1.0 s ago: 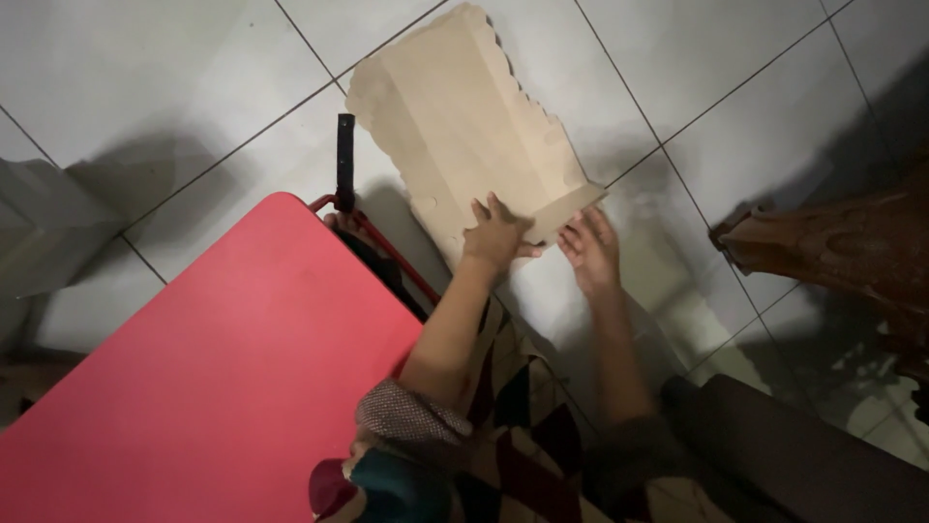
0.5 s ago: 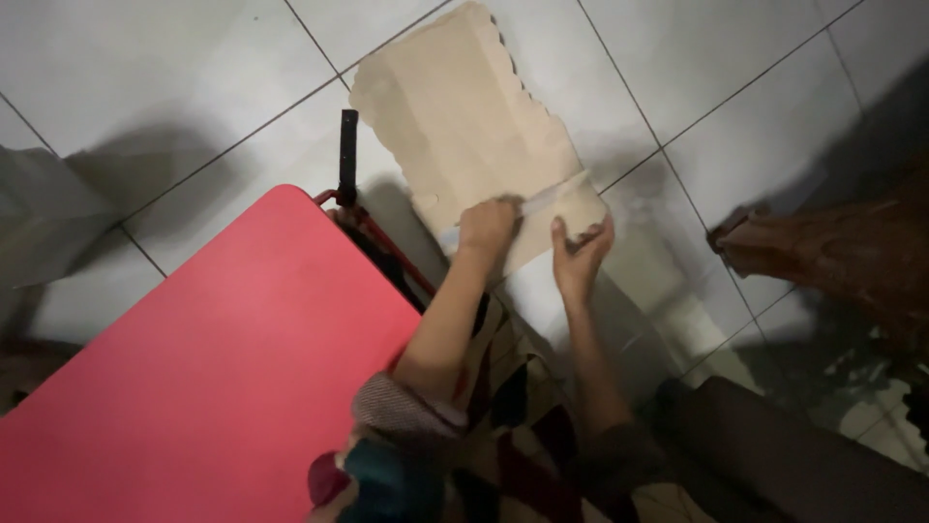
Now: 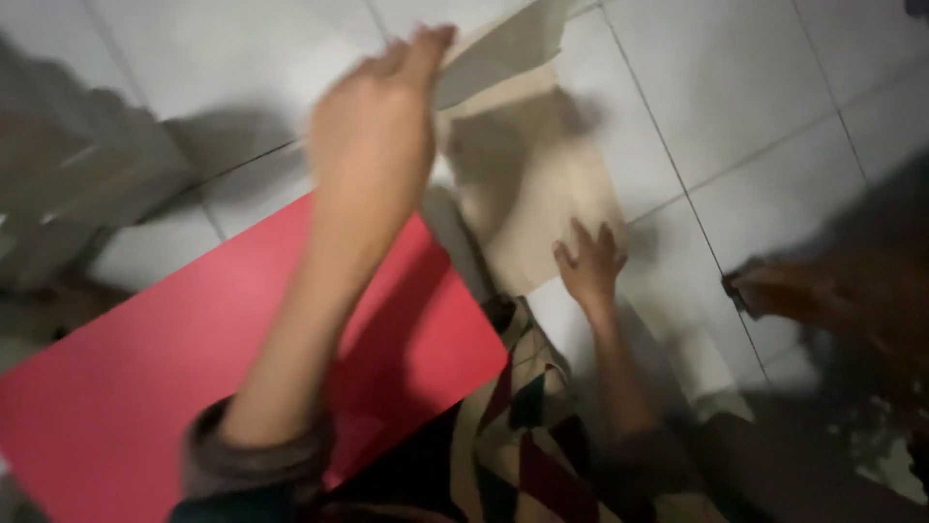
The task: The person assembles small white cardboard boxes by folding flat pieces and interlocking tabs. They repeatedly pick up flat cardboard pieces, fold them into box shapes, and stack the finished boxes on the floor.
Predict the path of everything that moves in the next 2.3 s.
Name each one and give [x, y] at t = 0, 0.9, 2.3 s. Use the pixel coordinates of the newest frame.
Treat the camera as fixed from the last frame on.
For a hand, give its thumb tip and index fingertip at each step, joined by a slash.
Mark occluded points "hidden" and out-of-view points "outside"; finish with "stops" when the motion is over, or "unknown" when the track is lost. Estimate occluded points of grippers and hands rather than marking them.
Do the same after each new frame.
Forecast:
flat brown cardboard box blank with scalloped edges: [486, 58] [224, 367] [228, 420]
left hand: [406, 110]/[444, 45] [296, 459]/[266, 443] outside/[177, 457]
right hand: [556, 246]/[573, 220] [338, 407]/[341, 386] [310, 449]/[309, 371]

